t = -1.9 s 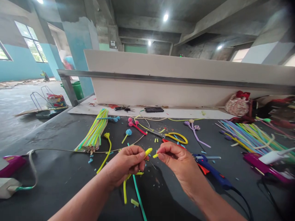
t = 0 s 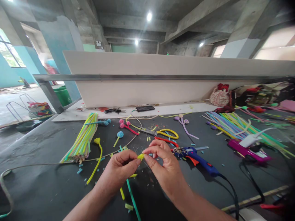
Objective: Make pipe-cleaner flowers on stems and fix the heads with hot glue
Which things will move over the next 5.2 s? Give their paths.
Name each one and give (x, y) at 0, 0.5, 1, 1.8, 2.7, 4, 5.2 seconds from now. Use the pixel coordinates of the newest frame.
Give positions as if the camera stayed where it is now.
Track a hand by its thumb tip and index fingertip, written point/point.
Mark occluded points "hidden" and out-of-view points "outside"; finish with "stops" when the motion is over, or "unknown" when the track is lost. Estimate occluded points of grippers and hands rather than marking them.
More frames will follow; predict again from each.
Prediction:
yellow pipe-cleaner flower on stem: (140, 157) (141, 159) (135, 150) (144, 160) (145, 160) (131, 152) (143, 159)
left hand: (141, 160)/(137, 167) (141, 162)/(138, 169) (131, 154)/(132, 157) (140, 167)/(144, 164) (141, 162)/(145, 158) (134, 153)/(131, 154) (137, 162)/(142, 163)
right hand: (147, 155)/(143, 154) (147, 154)/(147, 157) (150, 151)/(148, 155) (149, 161)/(145, 167) (152, 155)/(159, 169) (147, 157)/(146, 161) (148, 156)/(149, 159)

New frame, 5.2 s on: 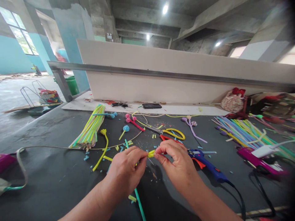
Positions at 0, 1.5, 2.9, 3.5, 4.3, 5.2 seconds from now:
yellow pipe-cleaner flower on stem: (150, 155) (149, 156) (147, 155) (148, 155) (143, 149) (136, 146)
left hand: (144, 157)/(149, 158) (147, 158)/(147, 160) (146, 151)/(142, 156) (152, 159)/(151, 154) (145, 152)/(142, 155) (138, 145)/(135, 146)
right hand: (155, 152)/(156, 156) (156, 154)/(155, 156) (156, 154)/(153, 148) (156, 153)/(152, 154) (162, 144)/(157, 136) (139, 156)/(135, 155)

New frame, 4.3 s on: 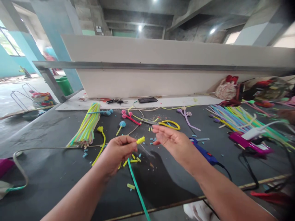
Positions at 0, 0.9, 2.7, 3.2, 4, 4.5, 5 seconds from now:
yellow pipe-cleaner flower on stem: (139, 141) (132, 138) (141, 136) (141, 136) (137, 136) (133, 153) (132, 154)
blue hot glue gun: (205, 153) (205, 153) hidden hidden (186, 148) (179, 155) (180, 157)
left hand: (141, 144)/(138, 147) (133, 137)/(131, 139) (136, 141)/(140, 141) (136, 143)/(143, 140) (138, 137)/(137, 142) (141, 140)/(140, 145) (141, 140)/(139, 148)
right hand: (157, 135)/(152, 128) (137, 148)/(133, 148) unknown

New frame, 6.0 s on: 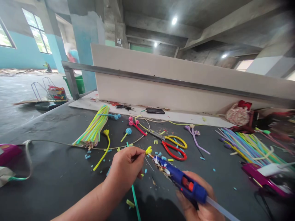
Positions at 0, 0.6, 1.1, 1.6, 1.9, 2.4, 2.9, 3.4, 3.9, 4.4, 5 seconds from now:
yellow pipe-cleaner flower on stem: (147, 151) (137, 166) (132, 163) (133, 169) (157, 168) (165, 179) (164, 181) (162, 178) (160, 172) (160, 175) (142, 139)
blue hot glue gun: (179, 177) (189, 177) (214, 173) (222, 187) stops
left hand: (144, 155)/(146, 158) (146, 152)/(144, 161) (143, 151)/(141, 154) (149, 157)/(144, 161) (156, 167)/(152, 173) (162, 179)/(158, 186) (162, 179)/(157, 187) (161, 180)/(157, 182) (157, 174)/(156, 175) (155, 178)/(155, 179) (147, 146)/(142, 152)
right hand: (182, 191)/(183, 175) (185, 189)/(186, 174) (206, 171)/(203, 170) (211, 175)/(232, 188) (170, 171)/(166, 163) (173, 174)/(172, 175) (171, 179)/(169, 181) (167, 178)/(169, 176) (166, 171)/(164, 169) (166, 174)/(163, 174) (161, 156)/(156, 151)

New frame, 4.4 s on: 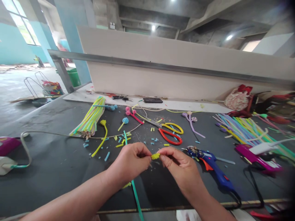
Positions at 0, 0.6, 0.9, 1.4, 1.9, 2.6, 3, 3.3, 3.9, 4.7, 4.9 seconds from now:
yellow pipe-cleaner flower on stem: (154, 157) (135, 124) (122, 129) (130, 138) (158, 151) (164, 144) (163, 145) (163, 146) stops
short yellow pipe-cleaner piece: hidden hidden hidden (152, 137) (177, 142) (166, 148) hidden hidden hidden hidden hidden
left hand: (150, 159)/(150, 160) (140, 130)/(135, 136) (130, 120)/(131, 125) (141, 127)/(139, 130) (165, 140)/(161, 146) (160, 146)/(158, 149) (160, 148)/(159, 149) (160, 147)/(158, 151) (160, 150)/(159, 152) (160, 151)/(159, 155) (160, 149)/(158, 151)
right hand: (160, 156)/(157, 155) (155, 140)/(151, 136) (138, 145)/(132, 144) (154, 136)/(152, 139) (182, 141)/(184, 146) (175, 145)/(172, 153) (172, 144)/(169, 152) (172, 145)/(169, 153) (172, 146)/(169, 154) (169, 146)/(170, 151) (166, 145)/(167, 149)

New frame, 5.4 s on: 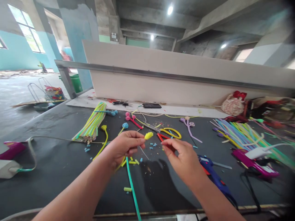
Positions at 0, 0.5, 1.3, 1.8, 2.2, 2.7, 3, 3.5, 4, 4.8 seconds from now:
yellow pipe-cleaner flower on stem: (147, 137) (145, 137) (153, 153) (154, 153) (155, 156) (155, 155) (157, 156) (155, 152) (155, 149) (125, 132)
left hand: (148, 141)/(145, 142) (146, 141)/(141, 140) (145, 154)/(148, 157) (146, 155)/(149, 159) (148, 155)/(150, 158) (149, 156)/(156, 155) (151, 154)/(158, 158) (152, 152)/(152, 152) (152, 152)/(152, 149) (131, 124)/(129, 129)
right hand: (165, 146)/(162, 146) (138, 162)/(135, 164) (165, 150)/(162, 156) (165, 150)/(161, 154) (166, 151)/(162, 156) (167, 151)/(162, 157) (166, 150)/(162, 158) (166, 152)/(157, 147) (170, 150)/(161, 140) (138, 157)/(133, 158)

